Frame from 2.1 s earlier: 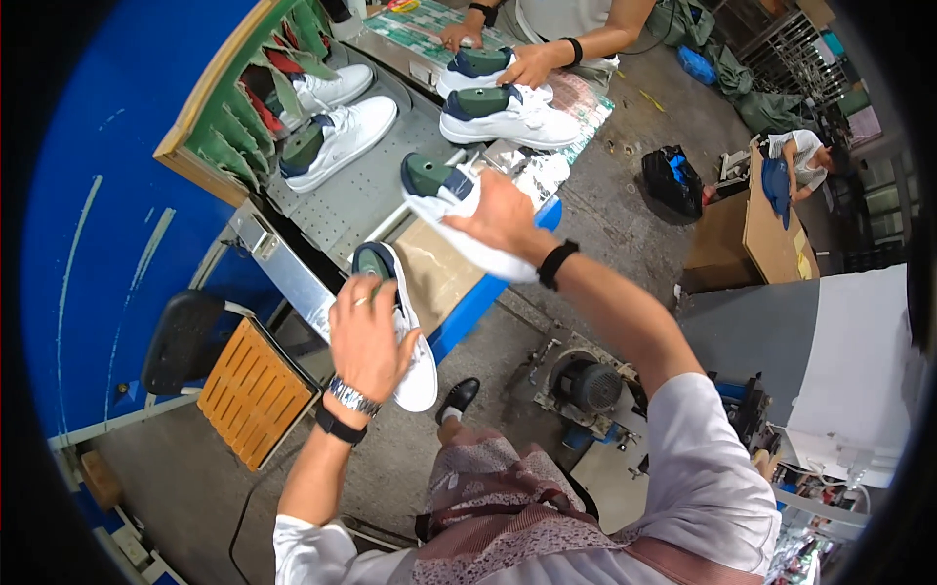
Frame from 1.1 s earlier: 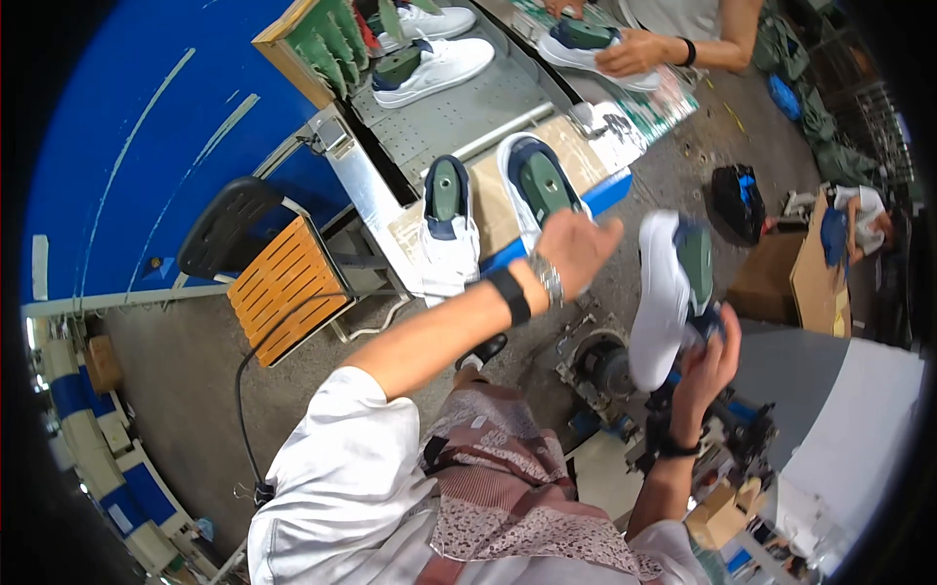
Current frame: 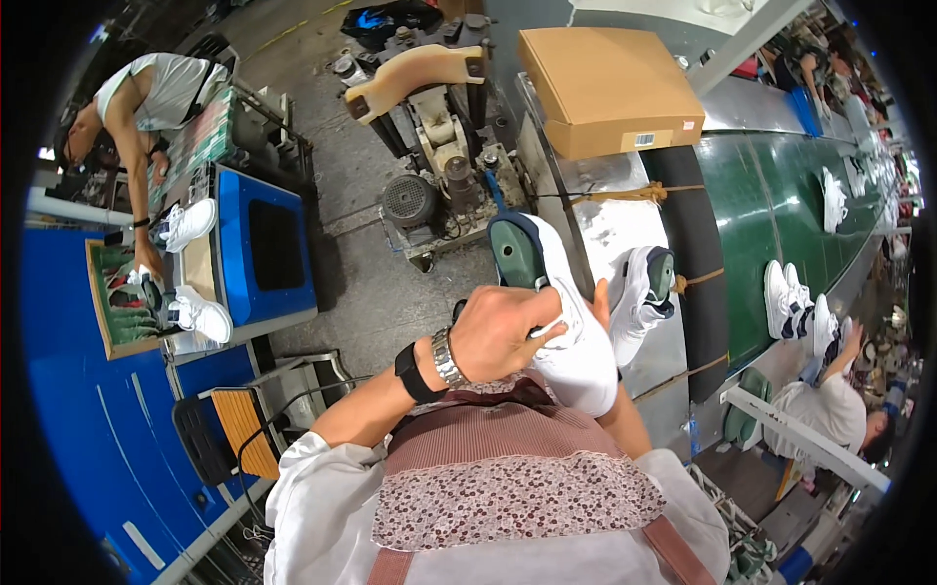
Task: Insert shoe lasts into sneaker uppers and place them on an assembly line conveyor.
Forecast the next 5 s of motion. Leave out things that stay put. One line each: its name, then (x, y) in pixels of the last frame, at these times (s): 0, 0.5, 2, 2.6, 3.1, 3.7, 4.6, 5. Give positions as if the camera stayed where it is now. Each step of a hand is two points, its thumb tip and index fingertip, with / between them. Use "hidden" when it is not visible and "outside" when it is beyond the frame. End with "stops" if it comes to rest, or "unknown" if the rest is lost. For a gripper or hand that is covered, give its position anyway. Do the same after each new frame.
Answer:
white sneaker with navy collar: (564, 314) (491, 205) (472, 248) (408, 321) (648, 234) (635, 231) stops
white sneaker with navy collar: (637, 307) (637, 307) (637, 307) (637, 307) (637, 307) (684, 348) (513, 183) (498, 207)
green plastic shoe last: (517, 256) hidden hidden (502, 240) (671, 378) (684, 385) stops
green plastic shoe last: (660, 273) (660, 273) (660, 273) (660, 273) (660, 273) (693, 274) hidden hidden
left hand: (560, 324)/(530, 320) (470, 224)/(465, 194) (460, 256)/(499, 250) (399, 337)/(387, 311) (609, 263)/(610, 229) (685, 332)/(668, 317) (454, 187)/(493, 173) (463, 192)/(513, 174)
right hand: (604, 284)/(555, 276) (491, 196)/(521, 120) (473, 250)/(525, 195) (538, 220)/(486, 226) (671, 376)/(686, 377) (717, 320)/(680, 294) (442, 189)/(460, 106) (462, 212)/(470, 133)

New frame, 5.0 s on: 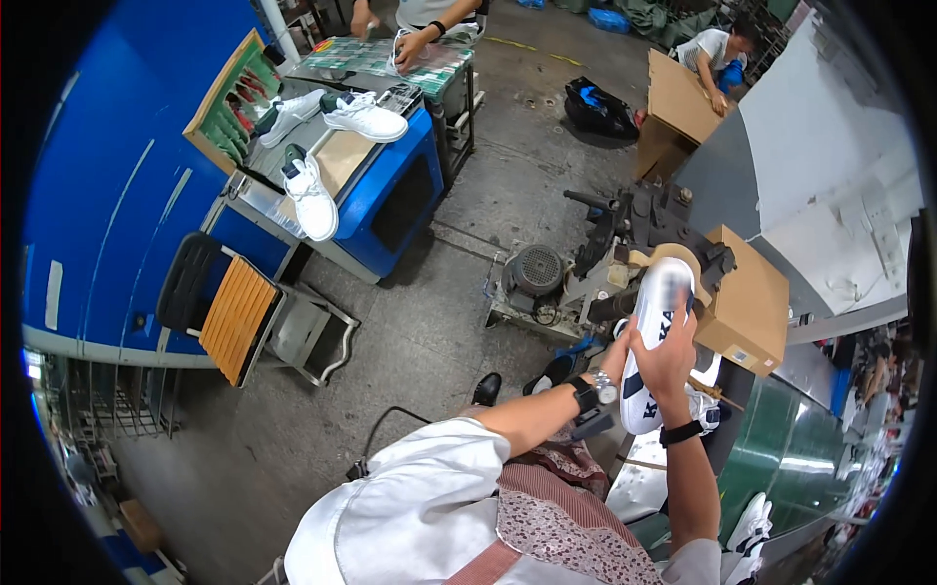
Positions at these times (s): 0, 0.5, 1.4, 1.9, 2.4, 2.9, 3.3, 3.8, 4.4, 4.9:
white sneaker with navy collar: (703, 409) (703, 409) (703, 409) (694, 401) (726, 444) (735, 481) (743, 496) (744, 502) (730, 508) (730, 508)
white sneaker with navy collar: (654, 344) (652, 343) (586, 423) (675, 442) (694, 476) (722, 500) (707, 492) (720, 501) (715, 508) (715, 508)
green plastic shoe last: (647, 541) (647, 541) (647, 541) (647, 541) (647, 541) (647, 541) (647, 541) (625, 544) (608, 556) (583, 554)
green plastic shoe last: hidden hidden (744, 430) (625, 559) (625, 569) (625, 569) (625, 569) (625, 569) (624, 567) (619, 574)
left hand: (632, 314)/(664, 325) (618, 322)/(642, 325) (572, 418)/(591, 399) (672, 446)/(680, 414) (692, 462)/(709, 449) (702, 482)/(722, 473) (717, 475)/(733, 475) (731, 483)/(749, 492) (619, 532)/(621, 528) (600, 546)/(593, 536)
right hand: (636, 330)/(685, 288) (629, 334)/(693, 304) (692, 453)/(744, 447) (596, 562)/(618, 577) (716, 525)/(730, 526) (731, 524)/(736, 525) (733, 506)/(735, 511) (646, 503)/(655, 521) (603, 534)/(608, 542) (590, 532)/(563, 549)

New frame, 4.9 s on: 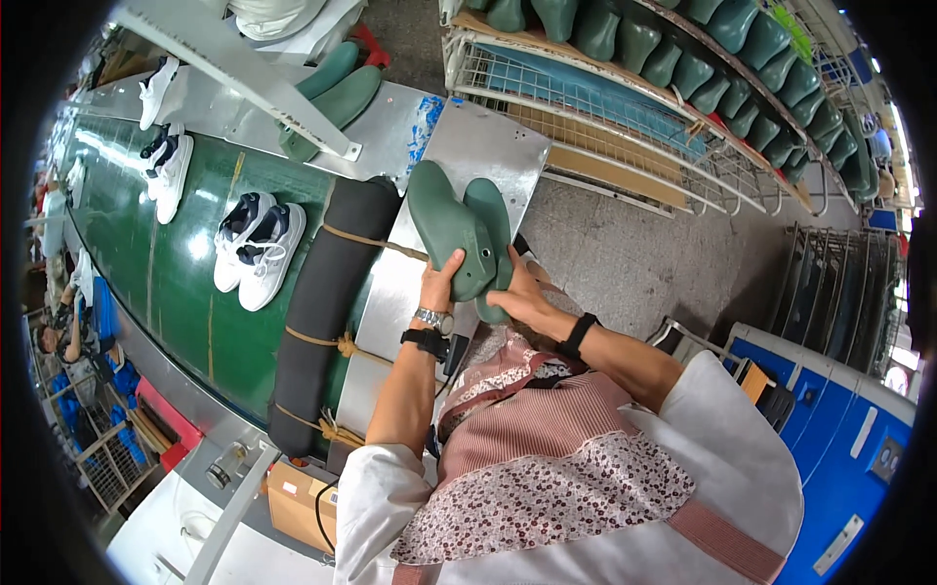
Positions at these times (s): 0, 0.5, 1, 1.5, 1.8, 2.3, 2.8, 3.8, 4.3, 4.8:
white sneaker with navy collar: (671, 526) (671, 526) (671, 526) (680, 523) (679, 527) (677, 528) (670, 510) (504, 546) (493, 552) (506, 552)
white sneaker with navy collar: (631, 556) (631, 556) (631, 556) (631, 556) (631, 556) (630, 546) (498, 435) (405, 347) stops
green plastic shoe last: (490, 246) (558, 119) hidden hidden hidden hidden hidden hidden hidden hidden
green plastic shoe last: (448, 227) (521, 81) hidden hidden hidden hidden hidden hidden hidden hidden
green plastic shoe last: hidden hidden hidden (686, 531) (678, 525) (674, 523) (677, 525) (489, 560) hidden hidden
green plastic shoe last: hidden hidden hidden (658, 564) (658, 564) (646, 563) (469, 479) (371, 398) stops
left hand: (460, 250)/(457, 244) (525, 110)/(490, 78) (515, 263)/(497, 256) (672, 515)/(684, 523) (667, 521)/(676, 526) (664, 523)/(674, 522) (670, 518)/(676, 517) (518, 516)/(514, 523) (501, 513)/(491, 522) (511, 530)/(473, 524)
right hand: (487, 291)/(508, 240) (565, 114)/(564, 108) (507, 66)/(515, 62) (504, 472)/(492, 480) (606, 542)/(596, 558) (632, 540)/(614, 552) (515, 442)/(475, 419) (482, 553)/(434, 547) (498, 556)/(461, 584) (507, 547)/(472, 576)

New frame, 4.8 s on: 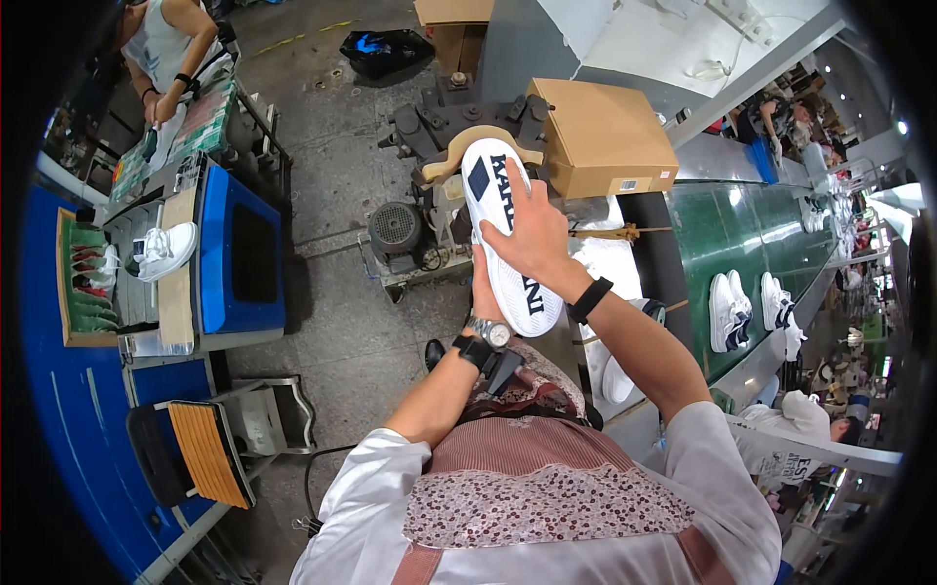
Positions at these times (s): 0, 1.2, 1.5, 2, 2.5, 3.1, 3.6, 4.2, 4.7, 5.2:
white sneaker with navy collar: (509, 237) (430, 396) (529, 345) (632, 296) (619, 294) stops
white sneaker with navy collar: (622, 369) (622, 369) (622, 369) (622, 369) (626, 354) (656, 357) (523, 241) (481, 233) (493, 242) (449, 288)
green plastic shoe last: hidden (471, 238) (667, 299) (630, 417) (655, 413) stops
green plastic shoe last: (653, 312) (653, 312) (653, 312) (653, 312) (655, 322) (661, 305) hidden hidden hidden (474, 184)
left hand: (478, 244)/(523, 231) (378, 419)/(382, 381) (496, 369)/(467, 347) (605, 324)/(612, 295) (623, 357)/(633, 339) (636, 353)/(628, 330) (483, 236)/(479, 222) (441, 237)/(454, 234) (466, 229)/(513, 225) (408, 277)/(449, 271)
right hand: (488, 228)/(515, 162) (502, 215)/(452, 220) (687, 310)/(642, 288) (631, 415)/(653, 409) (658, 384)/(678, 371) (678, 347)/(652, 324) (516, 226)/(553, 169) (454, 233)/(484, 161) (459, 245)/(496, 173) (510, 251)/(529, 221)

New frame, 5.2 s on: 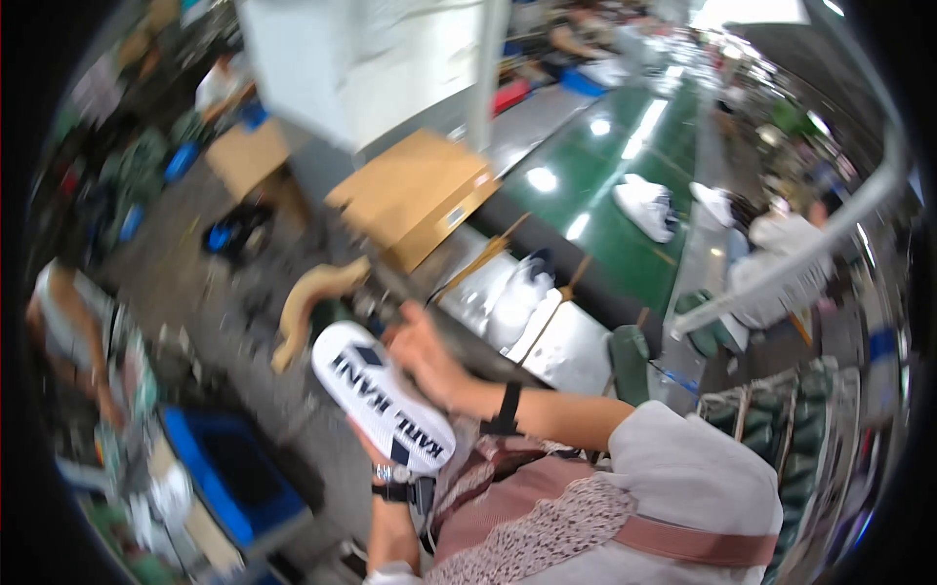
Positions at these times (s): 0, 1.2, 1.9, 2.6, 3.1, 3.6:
white sneaker with navy collar: (520, 300) (531, 293) (516, 294) (588, 253) (623, 257) (643, 251)
white sneaker with navy collar: (384, 398) (587, 295) (573, 312) (614, 280) (632, 297) (642, 275)
green plastic shoe last: (331, 314) (663, 370) (662, 377) (686, 333) (679, 361) (673, 382)
left hand: (347, 410)/(378, 384) (580, 306)/(554, 302) (570, 318)/(531, 289) (599, 302)/(587, 272) (608, 312)/(617, 280) (630, 289)/(638, 261)
right hand: (388, 345)/(395, 309) (650, 392)/(680, 374) (646, 357)/(662, 343) (639, 279)/(644, 273) (649, 291)/(653, 272) (666, 329)/(677, 323)

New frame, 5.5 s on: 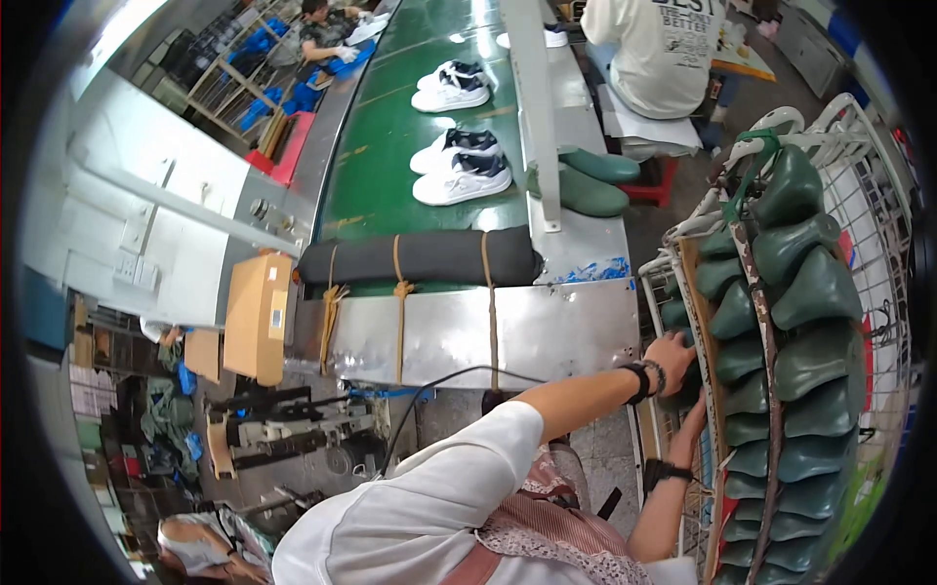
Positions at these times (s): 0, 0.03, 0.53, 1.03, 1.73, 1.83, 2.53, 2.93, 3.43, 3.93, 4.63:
white sneaker with navy collar: hidden hidden hidden outside outside outside outside (309, 501) (313, 430) (277, 435) (284, 433)
white sneaker with navy collar: hidden hidden hidden (279, 573) (284, 575) (285, 577) (365, 422) (382, 339) (398, 355) stops
green plastic shoe last: hidden hidden hidden outside outside outside hidden hidden (286, 433) hidden hidden
green plastic shoe last: hidden hidden hidden outside outside outside (328, 413) (348, 323) (353, 330) (353, 330) hidden
left hand: (673, 385)/(691, 352) (675, 381)/(694, 352) (464, 463)/(462, 451) outside outside outside outside (302, 527)/(302, 535) (283, 464)/(279, 462) (299, 431)/(294, 436) (312, 451)/(333, 434)
right hand: (702, 398)/(703, 388) (708, 385)/(707, 374) (697, 341)/(702, 346) (329, 500)/(324, 491) (275, 578)/(274, 569) (275, 573)/(273, 569) (350, 411)/(341, 395) (382, 343)/(371, 314) (287, 415)/(297, 403) (265, 439)/(243, 398) (271, 448)/(238, 416)

